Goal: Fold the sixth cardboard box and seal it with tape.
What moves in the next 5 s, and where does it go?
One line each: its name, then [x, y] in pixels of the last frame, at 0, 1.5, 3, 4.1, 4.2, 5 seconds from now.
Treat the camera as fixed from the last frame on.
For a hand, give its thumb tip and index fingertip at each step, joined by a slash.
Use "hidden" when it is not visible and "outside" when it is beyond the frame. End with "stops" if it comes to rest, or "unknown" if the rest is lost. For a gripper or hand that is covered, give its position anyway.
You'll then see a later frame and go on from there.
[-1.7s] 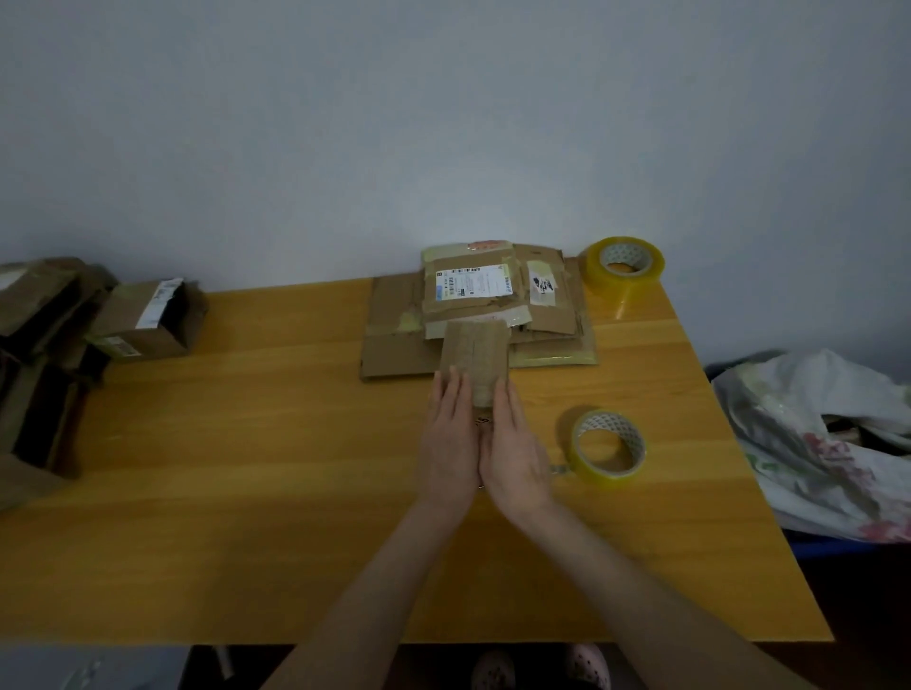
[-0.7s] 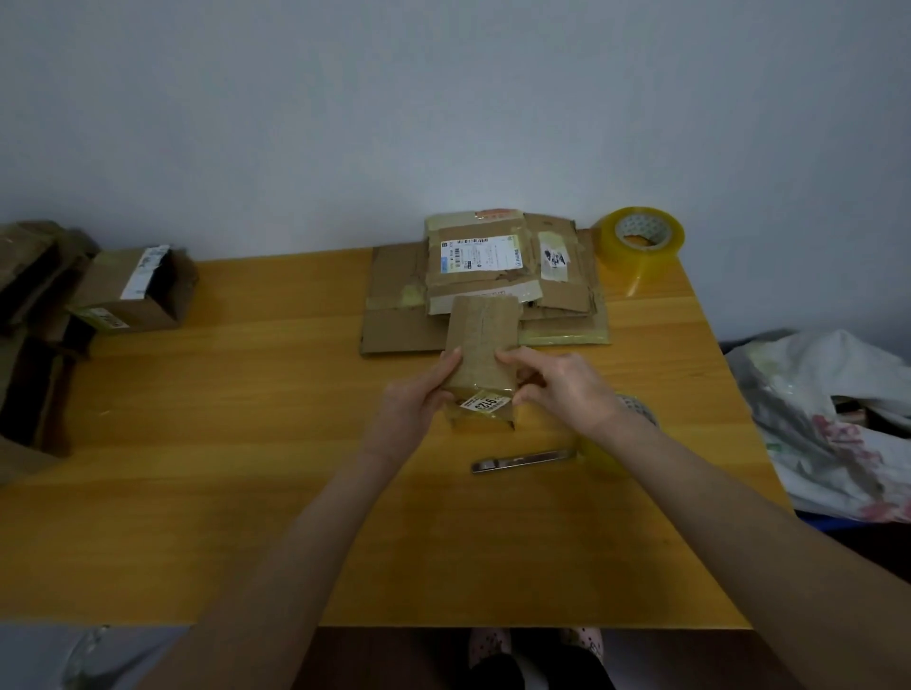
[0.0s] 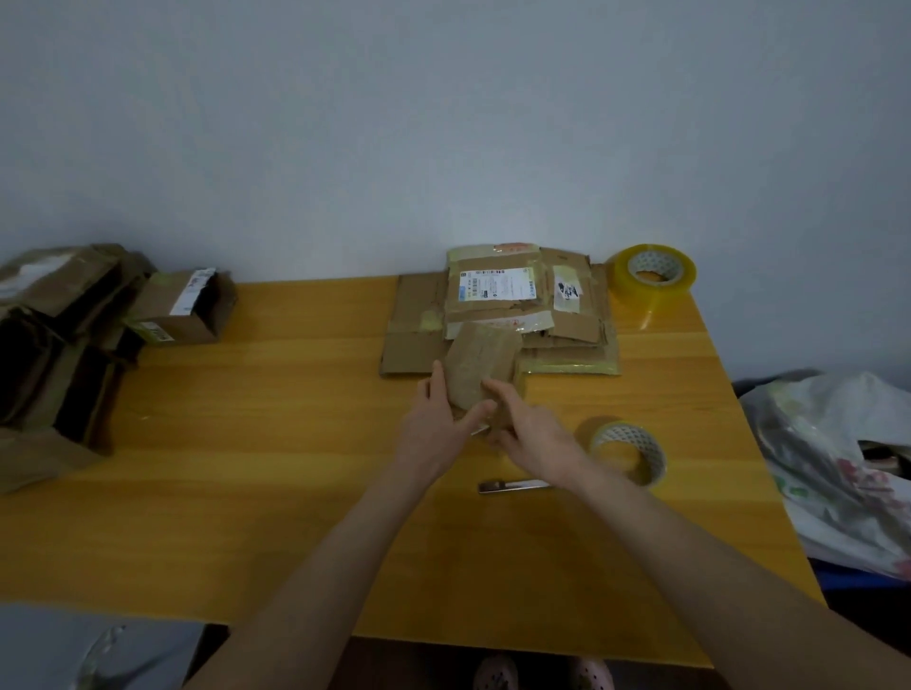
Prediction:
small brown cardboard box: [481, 373] [512, 384] [521, 393] stops
thin yellowish tape roll: [626, 455] [626, 455] [608, 343] [608, 399] [616, 398] [587, 404]
left hand: [492, 400]/[437, 358] [502, 389]/[475, 356] [585, 317]/[580, 312] [433, 344]/[438, 353] [435, 364]/[443, 371] [451, 399]/[458, 402]
right hand: [494, 433]/[481, 378] [510, 399]/[536, 377] [596, 317]/[612, 345] [587, 383]/[595, 393] [586, 386]/[598, 390] [568, 396]/[571, 379]

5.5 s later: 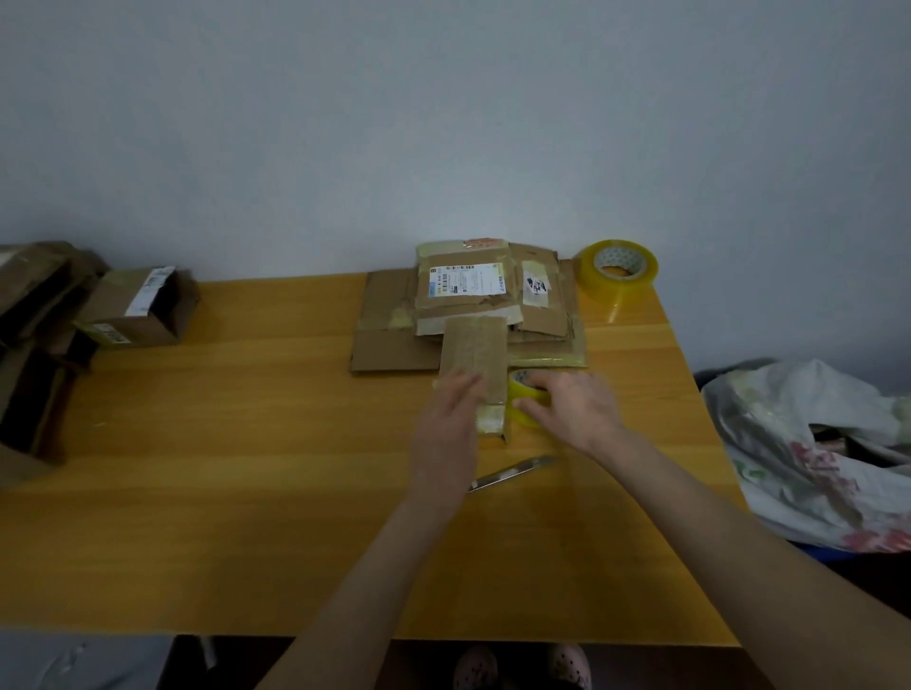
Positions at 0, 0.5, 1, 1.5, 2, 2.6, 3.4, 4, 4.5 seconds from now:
small brown cardboard box: [474, 373] [489, 372] [509, 374] [543, 381] stops
thin yellowish tape roll: [538, 397] [559, 412] [603, 405] [596, 408] hidden hidden [597, 434] [624, 420] [594, 395]
metal utility knife: [507, 474] [507, 474] [507, 474] [517, 468] [498, 441] [496, 457] [495, 473] stops
left hand: [466, 411]/[479, 374] [461, 425]/[495, 378] [468, 422]/[499, 382] [521, 475]/[509, 460] [511, 450]/[508, 446] [512, 428]/[515, 408] [528, 415]/[526, 380] [589, 378]/[584, 350] [563, 368]/[554, 372]
right hand: [511, 392]/[519, 375] [549, 417]/[562, 418] [568, 398]/[560, 375] [567, 381]/[563, 378] [558, 385]/[561, 394] [547, 389]/[548, 395] [563, 389]/[567, 398] [590, 375]/[590, 383] [573, 396]/[585, 353]

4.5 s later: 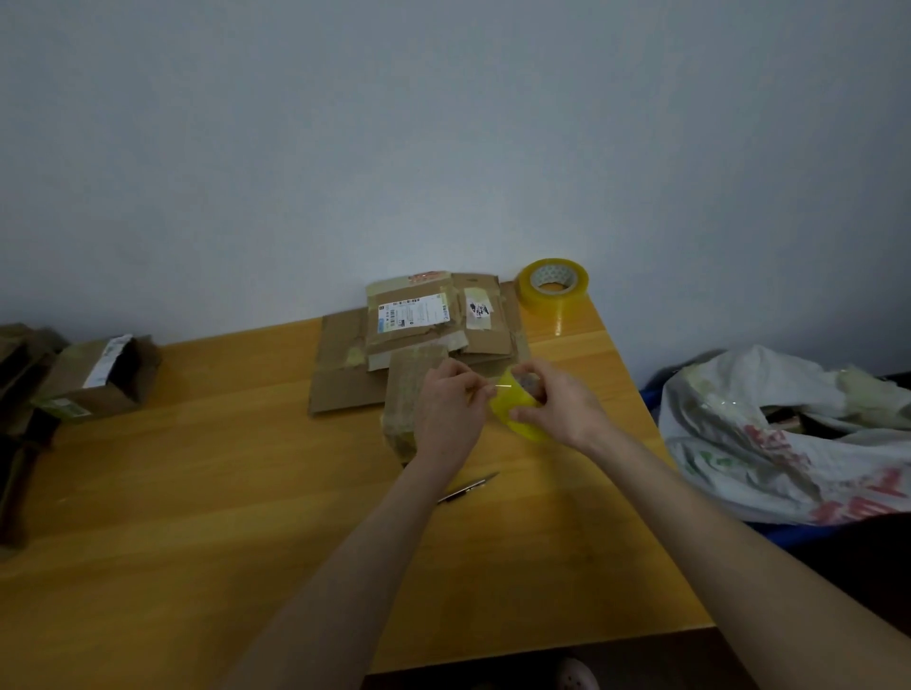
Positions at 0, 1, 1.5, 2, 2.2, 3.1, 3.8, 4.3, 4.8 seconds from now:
small brown cardboard box: [408, 398] [386, 396] [394, 400] [398, 398] [403, 400] [434, 390] [288, 373] [86, 430] [45, 422]
thin yellowish tape roll: [522, 405] [556, 465] stops
left hand: [492, 384]/[486, 389] [396, 437]/[372, 399] [388, 436]/[378, 396] [406, 427]/[372, 395] [388, 423]/[386, 402] [419, 427]/[416, 388] [239, 399]/[250, 404] outside outside
right hand: [505, 409]/[513, 367] [435, 425]/[440, 388] [448, 425]/[434, 389] [419, 436]/[431, 395] [439, 421]/[436, 389] [417, 403]/[474, 372] [316, 366]/[339, 366] [88, 429]/[120, 432] [35, 453]/[46, 445]

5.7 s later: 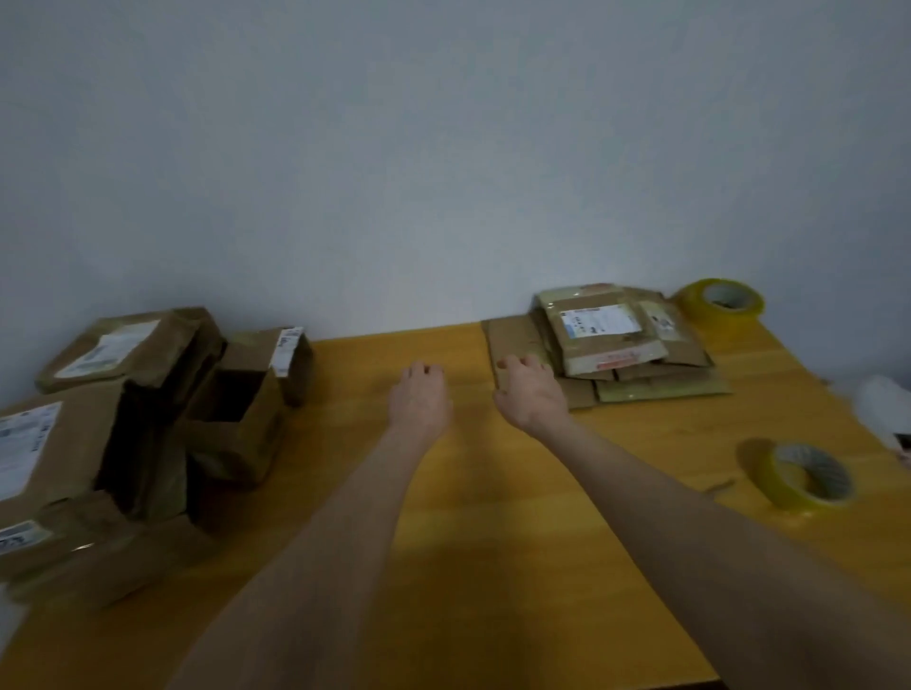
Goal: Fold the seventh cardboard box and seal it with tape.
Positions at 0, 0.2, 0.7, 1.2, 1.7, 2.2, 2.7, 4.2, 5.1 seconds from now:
thin yellowish tape roll: [806, 477] [806, 477] [806, 477] [806, 477] [806, 477] [806, 477] [806, 477] [806, 477] [842, 423]
cardboard box with white label and red-printed tape: [618, 330] [618, 330] [618, 330] [602, 341] [641, 296] [656, 389] [679, 383] [732, 395] [743, 390]
left hand: [443, 389]/[437, 365] [545, 390]/[533, 367] [684, 374]/[663, 353] [582, 325]/[542, 318] [627, 277]/[631, 283] [656, 403]/[617, 372] [669, 404]/[640, 347] [765, 400]/[714, 353] [720, 401]/[708, 348]
right hand: [499, 388]/[501, 357] [597, 392]/[594, 363] [726, 369]/[722, 347] [676, 326]/[689, 315] [721, 276]/[716, 276] [754, 394]/[754, 338] [772, 413]/[786, 319] [768, 397]/[753, 347] [859, 412]/[849, 420]

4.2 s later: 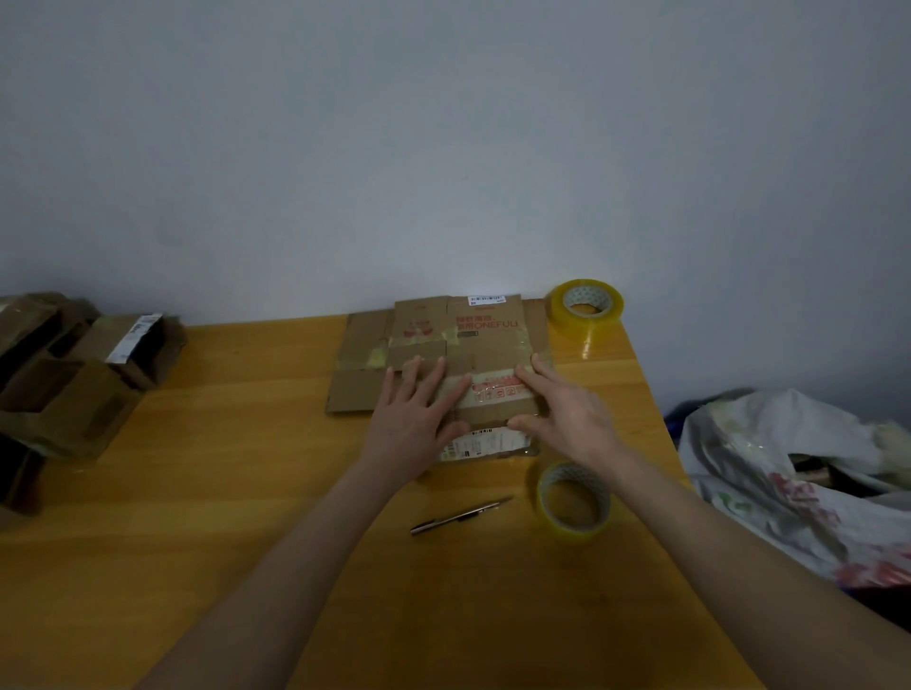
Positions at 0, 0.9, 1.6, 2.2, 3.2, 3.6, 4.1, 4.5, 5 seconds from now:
thin yellowish tape roll: [574, 499] [572, 449] [494, 359] [467, 358] [502, 370] [498, 355] [462, 363] [479, 361] [591, 388]
cardboard box with white label and red-printed tape: [473, 413] [471, 409] [474, 417] [474, 417] [484, 416] [488, 413] [448, 414] stops
left hand: [473, 422]/[465, 367] [461, 418]/[466, 361] [451, 346]/[453, 348] [389, 345]/[397, 360] [403, 404]/[386, 381] [471, 418]/[413, 371] [449, 428]/[394, 357] [436, 427]/[412, 364] [425, 418]/[409, 360]
right hand: [507, 416]/[517, 362] [568, 441]/[566, 448] [484, 337]/[472, 343] [464, 366]/[464, 325] [455, 373]/[464, 330] [507, 370]/[514, 330] [478, 385]/[488, 350] [493, 368]/[472, 313] [565, 380]/[541, 360]

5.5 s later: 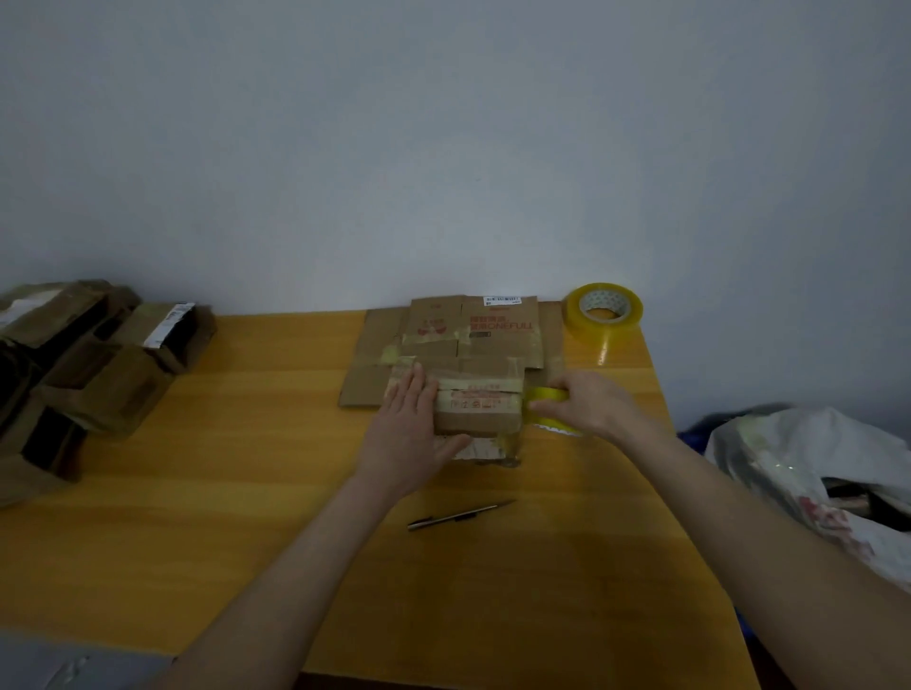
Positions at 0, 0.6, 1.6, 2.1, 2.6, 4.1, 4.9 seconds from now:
thin yellowish tape roll: [557, 410] [513, 427] [549, 423] [544, 429] [539, 429] hidden [569, 430]
metal utility knife: [460, 515] [460, 515] [460, 515] [478, 511] [471, 449] [496, 412] hidden
cardboard box with white label and red-printed tape: [455, 410] [405, 410] stops
left hand: [471, 429]/[430, 369] [468, 419]/[468, 366] [468, 431]/[470, 379] [478, 513]/[466, 486] [466, 466]/[461, 465] [463, 405]/[476, 411] [514, 476]/[522, 458]
right hand: [525, 399]/[539, 385] [499, 413]/[507, 425] [522, 400]/[520, 394] [517, 391]/[515, 394] [512, 387]/[511, 390] [511, 389]/[511, 403] [558, 381]/[559, 388]

